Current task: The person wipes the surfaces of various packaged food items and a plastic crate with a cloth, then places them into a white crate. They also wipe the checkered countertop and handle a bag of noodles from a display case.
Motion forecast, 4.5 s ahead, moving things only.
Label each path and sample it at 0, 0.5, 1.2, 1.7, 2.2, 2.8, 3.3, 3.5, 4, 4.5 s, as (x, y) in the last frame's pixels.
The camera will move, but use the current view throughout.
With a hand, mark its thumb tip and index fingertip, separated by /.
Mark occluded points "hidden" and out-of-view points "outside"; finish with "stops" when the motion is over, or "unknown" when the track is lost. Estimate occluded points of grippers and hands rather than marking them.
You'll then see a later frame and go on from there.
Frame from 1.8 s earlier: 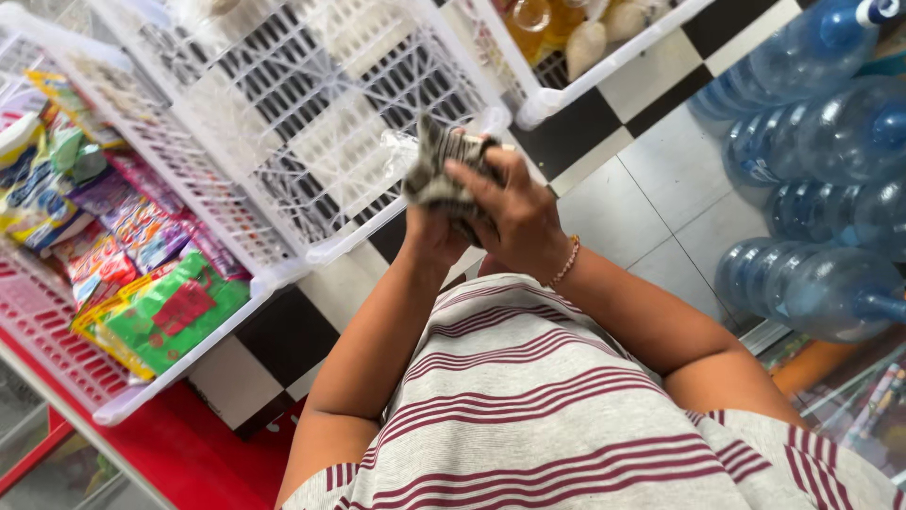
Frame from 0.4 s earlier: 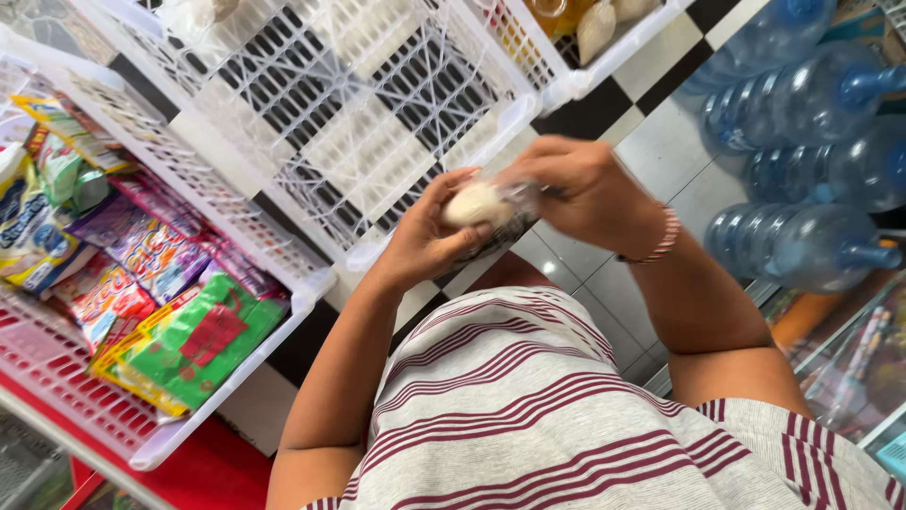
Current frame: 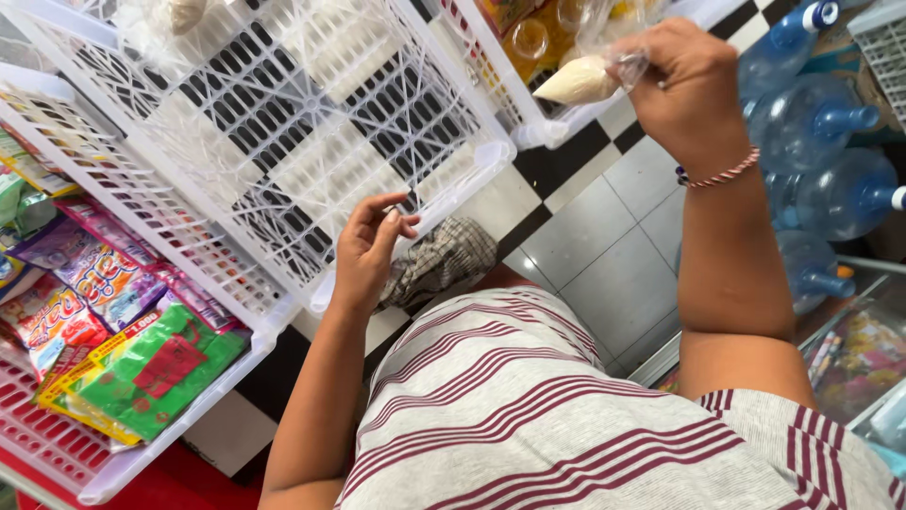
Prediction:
grey checked cloth: (439, 264) (439, 264) (439, 264) (439, 264) (439, 264) (439, 264) (422, 272) (503, 262) (460, 221) (601, 266)
small tied clear bag of white grains: (579, 81) (551, 92) stops
small tied clear bag of white grains: (184, 13) (184, 13) (184, 13) (189, 6) (215, 54) (371, 200) (367, 224) (382, 234) (433, 275) (487, 319)
left hand: (396, 217)/(404, 200) (394, 197)/(400, 180) (390, 181)/(396, 165) (364, 179)/(372, 165) (261, 170)/(220, 144) (361, 207)/(364, 177) (354, 224)/(358, 183) (378, 242)/(376, 199) (470, 314)/(476, 284) (484, 304)/(507, 279)
right hand: (623, 68)/(617, 58) (566, 77)/(563, 71) (444, 7)/outside (238, 42)/(210, 46) (218, 52)/(191, 34) (443, 238)/(427, 234) (465, 271)/(440, 257) (531, 267)/(521, 243) (456, 212)/(458, 185) (563, 253)/(541, 241)

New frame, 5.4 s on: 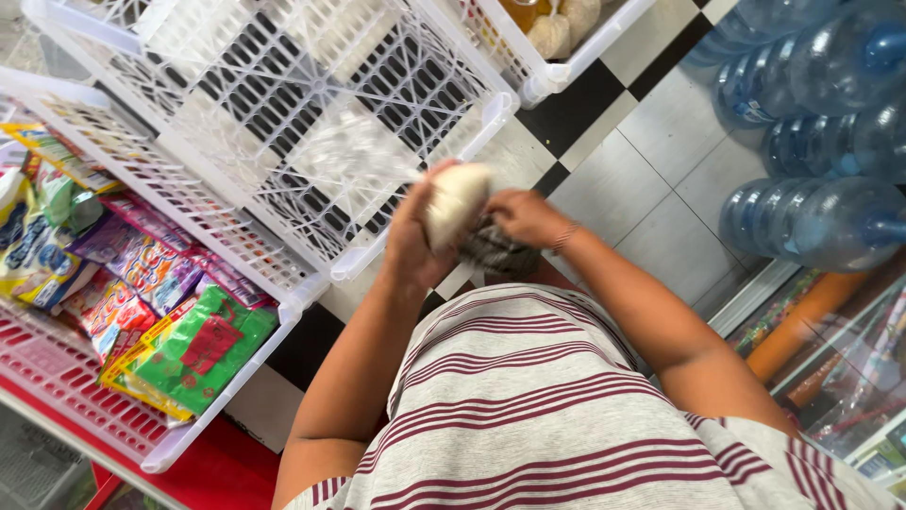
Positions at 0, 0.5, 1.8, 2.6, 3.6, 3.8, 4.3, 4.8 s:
grey checked cloth: (498, 246) (429, 184) hidden (466, 208) stops
small tied clear bag of white grains: (456, 203) hidden (494, 179) (546, 42) (541, 43) (531, 47) (532, 43) hidden
left hand: (428, 174)/(459, 160) (426, 172)/(455, 156) (512, 191)/(471, 102) (437, 158)/(431, 127) (434, 165)/(431, 135) (436, 166)/(433, 136) (434, 165)/(433, 134) (355, 112)/(349, 89)
right hand: (492, 217)/(482, 210) (459, 222)/(455, 173) (504, 161)/(485, 138) (559, 15)/(551, 9) (567, 30)/(549, 25) (547, 50)/(543, 39) (550, 61)/(539, 42) (490, 37)/(474, 12)

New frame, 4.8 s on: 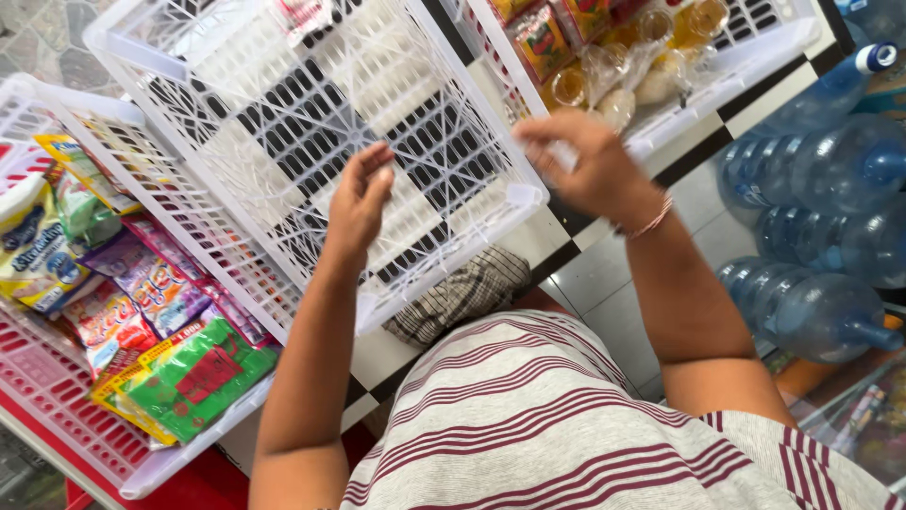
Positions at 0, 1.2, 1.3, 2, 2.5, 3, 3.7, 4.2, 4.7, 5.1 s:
bunch of small white and pink sachets: (303, 14) outside outside (309, 8) (312, 9) (314, 12) (312, 28) (353, 90) (411, 149) (433, 182)
left hand: (386, 176)/(383, 151) (257, 0)/outside (262, 7)/outside (275, 6)/outside (282, 8)/outside (279, 12)/(290, 8) (270, 26)/(274, 14) (327, 77)/(361, 57) (380, 146)/(390, 120) (396, 174)/(434, 154)
right hand: (531, 150)/(520, 128) (307, 20)/outside (294, 18)/outside (324, 4)/outside (329, 23)/outside (323, 21)/outside (328, 39)/(318, 7) (367, 85)/(368, 65) (468, 145)/(474, 118) (481, 175)/(480, 168)

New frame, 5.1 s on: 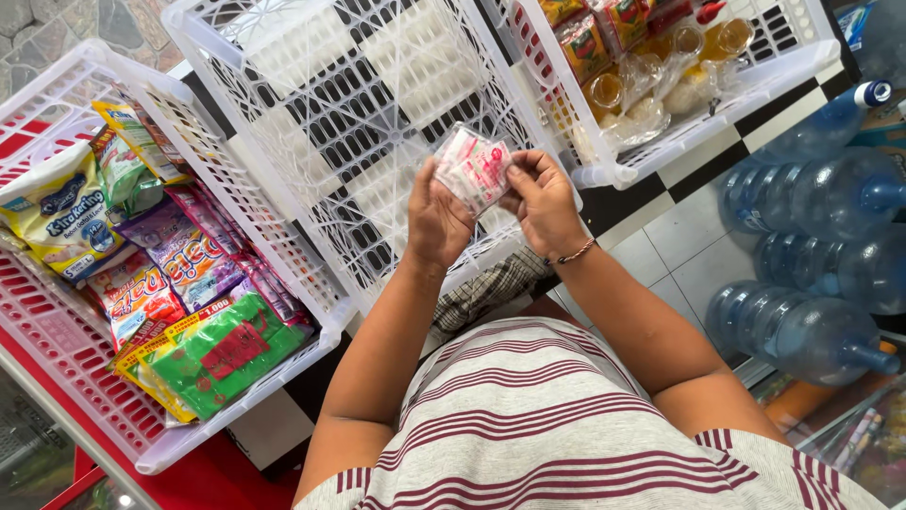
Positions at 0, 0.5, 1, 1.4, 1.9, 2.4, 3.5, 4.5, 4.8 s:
grey checked cloth: (490, 286) (490, 286) (490, 286) (490, 286) (485, 310) (447, 281) (500, 283) (532, 264) (532, 264)
bunch of small white and pink sachets: (473, 167) (465, 181) (478, 199) (472, 192) (428, 211) (416, 221) (412, 254) (627, 161) (726, 14)
left hand: (434, 161)/(471, 146) (438, 173)/(456, 157) (447, 182)/(462, 171) (460, 195)/(473, 175) (404, 212)/(422, 194) (406, 211)/(435, 191) (394, 247)/(400, 224) (586, 196)/(577, 177) (611, 167)/(609, 112)
right hand: (515, 167)/(513, 161) (539, 177)/(547, 154) (557, 176)/(558, 168) (515, 216)/(519, 187) (523, 311)/(505, 296) (482, 318)/(471, 307) (499, 283)/(504, 253) (627, 168)/(621, 148) (735, 34)/(735, 10)

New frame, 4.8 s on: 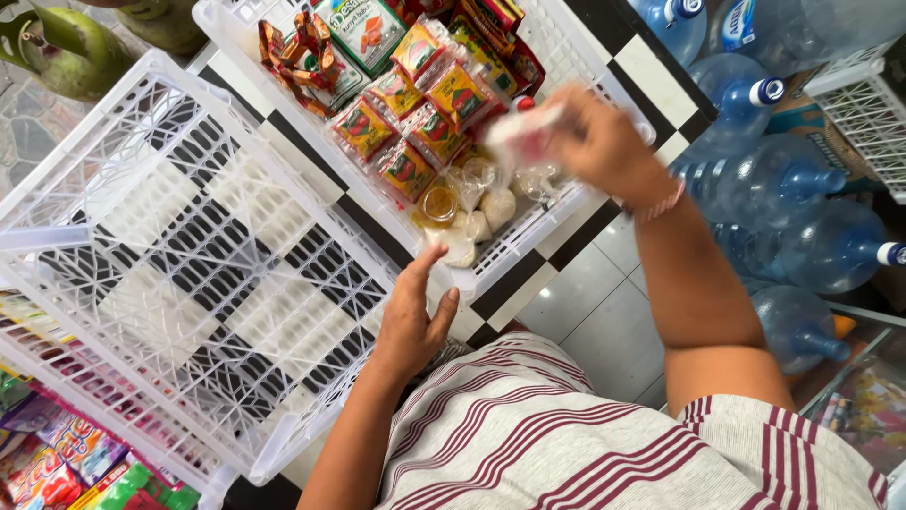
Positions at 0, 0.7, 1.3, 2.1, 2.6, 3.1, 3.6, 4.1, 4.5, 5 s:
grey checked cloth: (450, 351) (450, 351) (450, 351) (450, 351) (450, 351) (450, 351) (450, 351) (450, 351) (450, 351) (354, 247)
bunch of small white and pink sachets: (524, 137) (531, 62) (523, 69) (521, 71) (523, 67) (520, 86) hidden hidden hidden hidden
white plastic lattice crate: (205, 276) (205, 276) (205, 276) (205, 276) (205, 276) (205, 276) (266, 271) (177, 372) (227, 324) (71, 392)
left hand: (456, 294)/(436, 246) (461, 292)/(455, 256) (461, 292)/(455, 258) (460, 293)/(454, 257) (438, 300)/(427, 266) (257, 358)/(216, 340) (234, 362)/(203, 339) (143, 501)/(55, 455) outside/(86, 455) outside
right hand: (549, 142)/(544, 118) (551, 57)/(543, 46) (532, 59)/(523, 47) (543, 65)/(531, 50) (529, 57)/(529, 29) (437, 334)/(427, 287) (434, 276)/(424, 256) (465, 384)/(450, 331) (436, 396)/(434, 361) (384, 277)/(386, 268)

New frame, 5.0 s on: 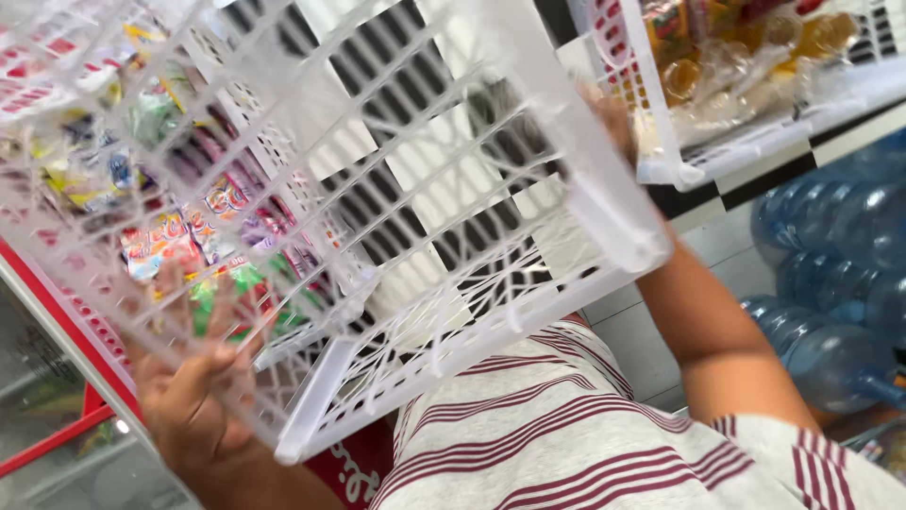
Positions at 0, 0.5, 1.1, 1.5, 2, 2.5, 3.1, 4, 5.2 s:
grey checked cloth: (510, 120) (498, 78) (572, 257) (500, 120) (588, 295) (534, 117) (523, 178) stops
white plastic lattice crate: (269, 127) (210, 187) (239, 177) (234, 168) (247, 151) (298, 129) (446, 186) (791, 378) outside
left hand: (225, 356)/(117, 273) (201, 442)/(95, 391) (186, 407)/(96, 356) (185, 402)/(97, 350) (179, 374)/(92, 301) (193, 342)/(106, 256) (286, 360)/(213, 269) (499, 409)/(510, 311) (553, 446)/(631, 378)
right hand: (551, 150)/(554, 143) (496, 91)/(469, 74) (618, 235)/(585, 232) (454, 158)/(425, 136) (601, 290)/(581, 275) (530, 195)/(543, 154) (641, 327)/(616, 245) outside/(778, 430) outside

